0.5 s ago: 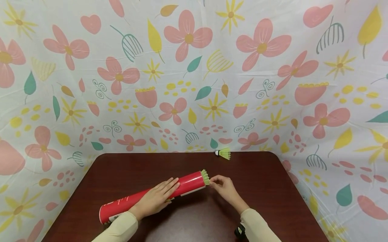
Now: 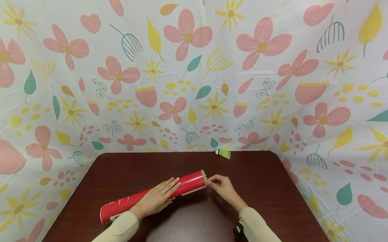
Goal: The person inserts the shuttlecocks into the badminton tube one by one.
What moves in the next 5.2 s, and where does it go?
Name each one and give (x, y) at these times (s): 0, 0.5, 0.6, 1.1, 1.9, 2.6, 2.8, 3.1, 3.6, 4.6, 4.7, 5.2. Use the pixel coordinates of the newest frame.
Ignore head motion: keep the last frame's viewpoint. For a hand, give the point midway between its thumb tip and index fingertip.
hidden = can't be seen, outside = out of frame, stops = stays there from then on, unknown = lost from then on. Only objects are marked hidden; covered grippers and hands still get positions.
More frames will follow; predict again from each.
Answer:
yellow shuttlecock: (224, 153) (224, 153) (224, 153) (224, 153) (224, 153) (224, 153) (224, 152) (223, 153) (224, 154) (218, 159) (218, 159) (214, 161)
right hand: (214, 183) (212, 183) (211, 183) (212, 185) (219, 175) (236, 155) (236, 155) (235, 155) (233, 157) (231, 160) (231, 161) (228, 164)

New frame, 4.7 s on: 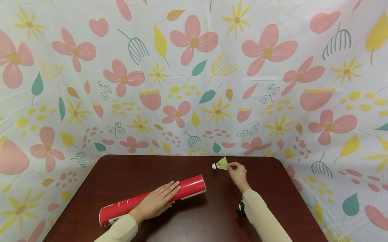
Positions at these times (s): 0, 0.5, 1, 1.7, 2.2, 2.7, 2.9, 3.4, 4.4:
yellow shuttlecock: (221, 164) (217, 166) (214, 171) (209, 176) (207, 177) (206, 178) (206, 178) hidden hidden
right hand: (234, 166) (231, 169) (229, 174) (222, 180) (218, 182) (217, 183) (215, 183) (213, 184) (216, 184)

